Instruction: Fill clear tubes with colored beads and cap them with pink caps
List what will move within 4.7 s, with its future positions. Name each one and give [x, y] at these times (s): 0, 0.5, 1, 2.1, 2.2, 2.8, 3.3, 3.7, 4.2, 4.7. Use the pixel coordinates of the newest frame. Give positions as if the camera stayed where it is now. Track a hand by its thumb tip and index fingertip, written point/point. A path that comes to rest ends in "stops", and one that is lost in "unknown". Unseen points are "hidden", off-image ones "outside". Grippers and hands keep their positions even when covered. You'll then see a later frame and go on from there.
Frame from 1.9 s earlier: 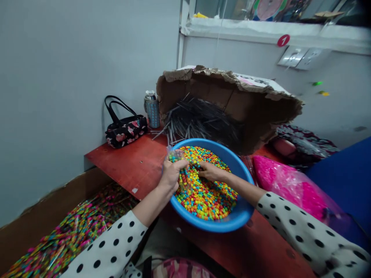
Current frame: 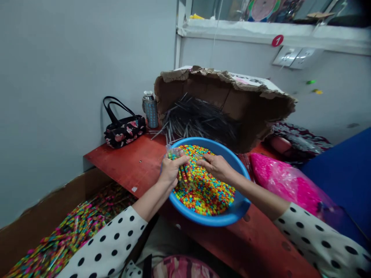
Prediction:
bundle of clear bead-filled tubes: [179, 164] [180, 164] [179, 165] [213, 177] [204, 180] [182, 171] [193, 168] [193, 167] [201, 167] [221, 171]
left hand: [191, 157]/[182, 151] [190, 156]/[182, 152] [190, 157]/[183, 153] [234, 177]/[217, 163] [219, 174]/[205, 162] [197, 169]/[186, 159] [208, 165]/[198, 157] [207, 162]/[198, 157] [215, 164]/[206, 157] [237, 169]/[225, 157]
right hand: [198, 162]/[203, 168] [196, 169]/[193, 167] [206, 167]/[204, 165] [247, 157]/[242, 157] [234, 155]/[230, 152] [202, 170]/[200, 168] [215, 165]/[215, 163] [214, 175]/[213, 178] [217, 166]/[216, 163] [240, 170]/[236, 162]

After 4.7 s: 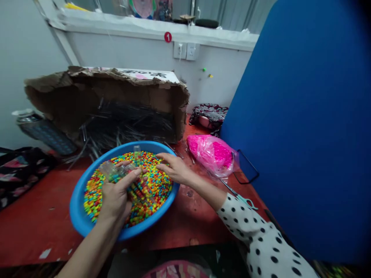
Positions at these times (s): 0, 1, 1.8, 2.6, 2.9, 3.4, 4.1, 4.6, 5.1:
bundle of clear bead-filled tubes: [128, 179] [193, 205] [191, 212] [191, 214] [190, 212] [191, 214] [190, 212] [190, 221] [193, 266]
clear tube of colored beads: hidden [202, 197] [198, 200] [198, 201] [197, 200] [199, 203] [198, 200] [194, 201] [194, 201]
left hand: [142, 170]/[133, 162] [202, 205]/[194, 195] [200, 206]/[192, 198] [200, 213]/[190, 202] [199, 212]/[190, 202] [203, 216]/[194, 204] [200, 209]/[191, 201] [199, 218]/[193, 203] outside/[204, 244]
right hand: [159, 165]/[156, 159] [214, 152]/[215, 148] [224, 178]/[221, 174] [208, 183]/[206, 182] [209, 183]/[206, 181] [204, 189]/[201, 186] [204, 191]/[203, 185] [207, 179]/[202, 179] [208, 218]/[204, 216]

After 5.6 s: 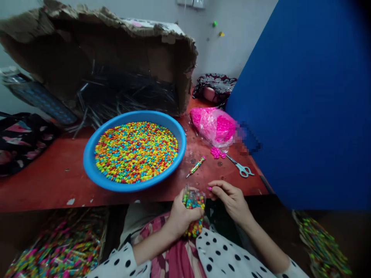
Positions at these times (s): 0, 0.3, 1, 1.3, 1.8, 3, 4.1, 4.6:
bundle of clear bead-filled tubes: [194, 210] [195, 213] [193, 219] [186, 209] [185, 198] [187, 203] [187, 200] [188, 198]
clear tube of colored beads: hidden hidden [200, 212] [208, 179] [195, 171] stops
clear tube of colored beads: hidden hidden hidden hidden hidden [191, 193] [197, 176] [195, 173]
left hand: [203, 212]/[197, 195] [204, 216]/[200, 198] [204, 218]/[198, 202] [200, 208]/[190, 193] [197, 200]/[189, 190] [196, 204]/[190, 195] [198, 199]/[190, 190] [199, 203]/[192, 190]
right hand: [213, 188]/[210, 186] [207, 193]/[203, 192] [206, 211]/[204, 209] [215, 172]/[214, 169] [218, 156]/[215, 156] [199, 188]/[197, 183] [210, 171]/[206, 170] [199, 183]/[196, 184]

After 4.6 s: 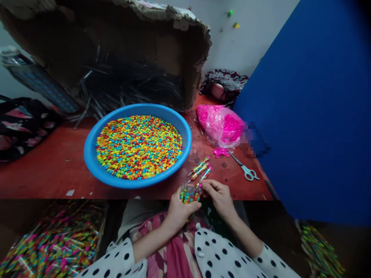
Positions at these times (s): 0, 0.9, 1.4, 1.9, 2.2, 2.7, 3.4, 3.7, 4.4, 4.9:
bundle of clear bead-filled tubes: [190, 198] [187, 205] [187, 204] [188, 199] [186, 196] [181, 200] [188, 200] [189, 200] [187, 200] [186, 196]
clear tube of colored beads: [197, 193] [196, 202] [194, 203] [194, 196] [195, 189] [195, 171] stops
clear tube of colored beads: hidden hidden hidden hidden hidden hidden hidden [197, 196] [195, 192] [214, 171]
left hand: [202, 204]/[194, 190] [200, 208]/[192, 196] [200, 208]/[193, 198] [201, 201]/[195, 191] [196, 194]/[192, 188] [194, 196]/[187, 193] [198, 201]/[192, 196] [199, 203]/[193, 197] [197, 200]/[192, 193] [198, 194]/[191, 187]
right hand: [203, 183]/[199, 184] [199, 200]/[197, 198] [196, 200]/[196, 196] [198, 193]/[197, 187] [199, 181]/[199, 177] [213, 157]/[211, 156] [206, 183]/[204, 178] [202, 184]/[197, 182] [199, 188]/[195, 184] [218, 157]/[215, 153]

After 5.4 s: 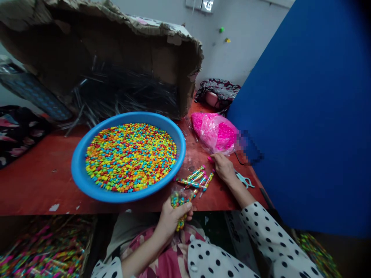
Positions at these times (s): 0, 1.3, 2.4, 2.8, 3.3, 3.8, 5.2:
right hand: [214, 159]/[210, 158] [194, 194]/[188, 191] [209, 164]/[207, 161] [206, 170]/[204, 167] [192, 191]/[186, 190] [189, 199]/[185, 195] [192, 186]/[187, 186]

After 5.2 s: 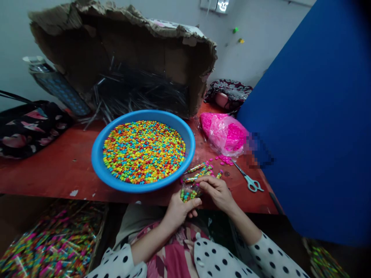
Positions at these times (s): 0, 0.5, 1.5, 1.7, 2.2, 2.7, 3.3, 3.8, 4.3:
bundle of clear bead-filled tubes: [189, 196] [189, 196] [189, 194] [182, 193] [186, 192] [189, 191] [185, 191] stops
left hand: [201, 199]/[195, 196] [200, 198]/[195, 196] [200, 197]/[196, 195] [196, 194]/[191, 187] [193, 186]/[192, 188] [197, 190]/[195, 190] [195, 188]/[193, 191] [195, 189]/[196, 193] [187, 184]/[191, 184]
right hand: [200, 183]/[195, 182] [202, 184]/[197, 183] [200, 187]/[198, 182] [210, 170]/[208, 166] [214, 159]/[210, 159] [199, 180]/[194, 180] [198, 187]/[193, 182] [197, 189]/[193, 184] [216, 157]/[212, 155]

